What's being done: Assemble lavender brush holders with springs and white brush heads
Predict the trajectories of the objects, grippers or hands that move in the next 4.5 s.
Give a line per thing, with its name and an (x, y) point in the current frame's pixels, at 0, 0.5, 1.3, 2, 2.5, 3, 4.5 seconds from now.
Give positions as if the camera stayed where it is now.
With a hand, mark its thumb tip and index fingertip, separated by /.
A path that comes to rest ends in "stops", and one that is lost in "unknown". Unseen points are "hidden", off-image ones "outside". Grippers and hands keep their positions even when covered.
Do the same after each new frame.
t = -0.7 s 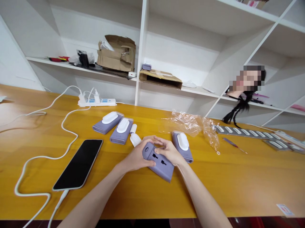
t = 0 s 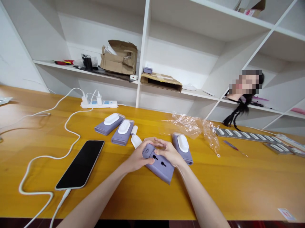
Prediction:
lavender brush holder body: (158, 163) (153, 149) (154, 150) (153, 151) (153, 151) (155, 148) (156, 149)
left hand: (154, 160)/(156, 145) (148, 147)/(143, 135) (148, 150)/(145, 138) (147, 150)/(145, 138) (147, 151)/(145, 138) (140, 140)/(143, 132) (141, 137)/(144, 142)
right hand: (154, 152)/(153, 139) (161, 140)/(162, 136) (158, 143)/(160, 144) (158, 144)/(160, 144) (159, 144)/(160, 144) (162, 141)/(163, 142) (160, 152)/(161, 143)

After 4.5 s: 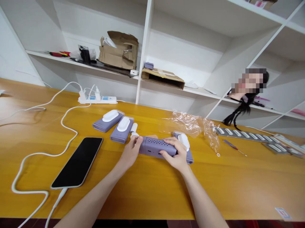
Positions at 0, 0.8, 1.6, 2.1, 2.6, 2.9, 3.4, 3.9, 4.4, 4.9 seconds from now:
lavender brush holder body: (157, 148) (155, 144) (152, 150) (151, 148) (140, 136) (130, 128) (137, 133) (140, 130) (143, 137) (148, 139)
white oval brush head: (135, 135) (135, 135) (135, 135) (135, 135) (135, 135) (138, 142) (139, 153) (139, 155) (155, 149) (158, 143)
left hand: (141, 136)/(144, 140) (141, 147)/(142, 129) (136, 139)/(140, 138) (141, 138)/(140, 137) (128, 131)/(126, 131) (117, 128)/(116, 126) (126, 130)/(126, 129) (128, 131)/(128, 127) (130, 130)/(136, 134) (137, 134)/(141, 135)
right hand: (161, 151)/(162, 142) (167, 140)/(174, 127) (158, 147)/(163, 142) (159, 142)/(162, 139) (158, 146)/(156, 132) (145, 155)/(139, 141) (134, 163)/(136, 146) (142, 161)/(138, 146) (159, 156)/(154, 151) (158, 149)/(158, 140)

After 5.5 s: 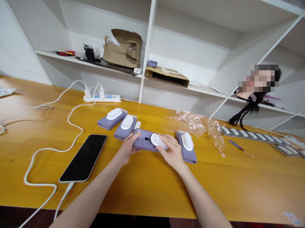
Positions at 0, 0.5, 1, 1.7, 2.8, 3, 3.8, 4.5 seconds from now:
lavender brush holder body: (149, 141) (151, 146) (151, 145) (151, 145) (143, 156) (140, 157) (140, 162) (140, 162)
white oval brush head: (159, 141) (154, 143) (153, 140) (154, 140) (145, 150) (143, 151) (144, 156) (144, 156)
left hand: (140, 132)/(142, 133) (145, 136)/(145, 138) (142, 139)/(142, 137) (141, 139)/(143, 138) (148, 164)/(151, 137) (146, 163)/(150, 142) (152, 148)/(152, 138) (149, 137)/(146, 131)
right hand: (157, 146)/(157, 135) (154, 148)/(151, 139) (156, 149)/(167, 126) (156, 151)/(167, 126) (160, 162)/(157, 134) (165, 140)/(164, 129) (161, 140)/(156, 136) (162, 140)/(158, 137)

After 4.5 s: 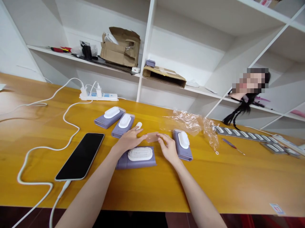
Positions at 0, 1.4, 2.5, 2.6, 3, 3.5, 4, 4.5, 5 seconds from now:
lavender brush holder body: (136, 160) (136, 160) hidden hidden (140, 155) (140, 154) (142, 153) (142, 150) (142, 149)
white oval brush head: (140, 153) (140, 153) hidden hidden (143, 150) (143, 150) (144, 148) stops
small white roller piece: (138, 126) (162, 144) (163, 153) (163, 153) (162, 149) (161, 151) (160, 150) (163, 147) (162, 146)
left hand: (147, 135)/(144, 130) (142, 168)/(148, 140) unknown
right hand: (159, 138)/(155, 135) (161, 143)/(162, 145) (160, 151)/(161, 151) (161, 151)/(160, 151) (162, 148)/(159, 145) (161, 150)/(159, 148) (160, 150)/(156, 146) (164, 145)/(160, 143) (163, 146)/(159, 142)

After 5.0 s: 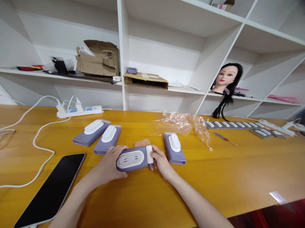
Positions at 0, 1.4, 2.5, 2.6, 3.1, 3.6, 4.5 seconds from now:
white oval brush head: (131, 159) (130, 159) (130, 159) (131, 160) (132, 158) (133, 159) (137, 161)
left hand: (122, 172)/(128, 150) (123, 173)/(129, 149) (122, 172)/(130, 149) (122, 172)/(131, 150) (125, 171)/(131, 149) (125, 171)/(132, 148) (134, 175)/(142, 147)

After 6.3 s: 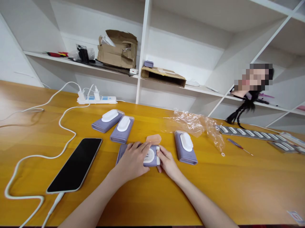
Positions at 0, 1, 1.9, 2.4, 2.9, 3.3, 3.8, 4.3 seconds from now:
lavender brush holder body: (139, 156) (146, 153) (146, 152) (147, 154) (147, 155) (147, 155) (143, 154) (143, 147)
white oval brush head: (148, 155) (147, 150) (148, 149) (149, 151) (150, 154) (150, 154) (146, 151) (144, 145)
small white roller piece: (158, 156) (163, 152) (163, 152) (164, 156) (165, 160) (165, 159) (161, 157) (161, 146)
translucent pinkish cap: (153, 139) (153, 139) (153, 139) (153, 139) (153, 139) (158, 142) (162, 141) (164, 146)
left hand: (145, 165)/(152, 145) (132, 141)/(135, 139) (137, 138)/(137, 143) (138, 139)/(139, 145) (140, 140)/(140, 145) (140, 140)/(140, 145) (136, 138)/(136, 143) (133, 134)/(133, 138)
right hand: (156, 150)/(152, 149) (160, 147)/(159, 149) (161, 146)/(158, 146) (167, 142)/(164, 137) (162, 142)/(157, 136) (164, 142)/(159, 140) (166, 144)/(165, 137) (165, 146)/(164, 136)

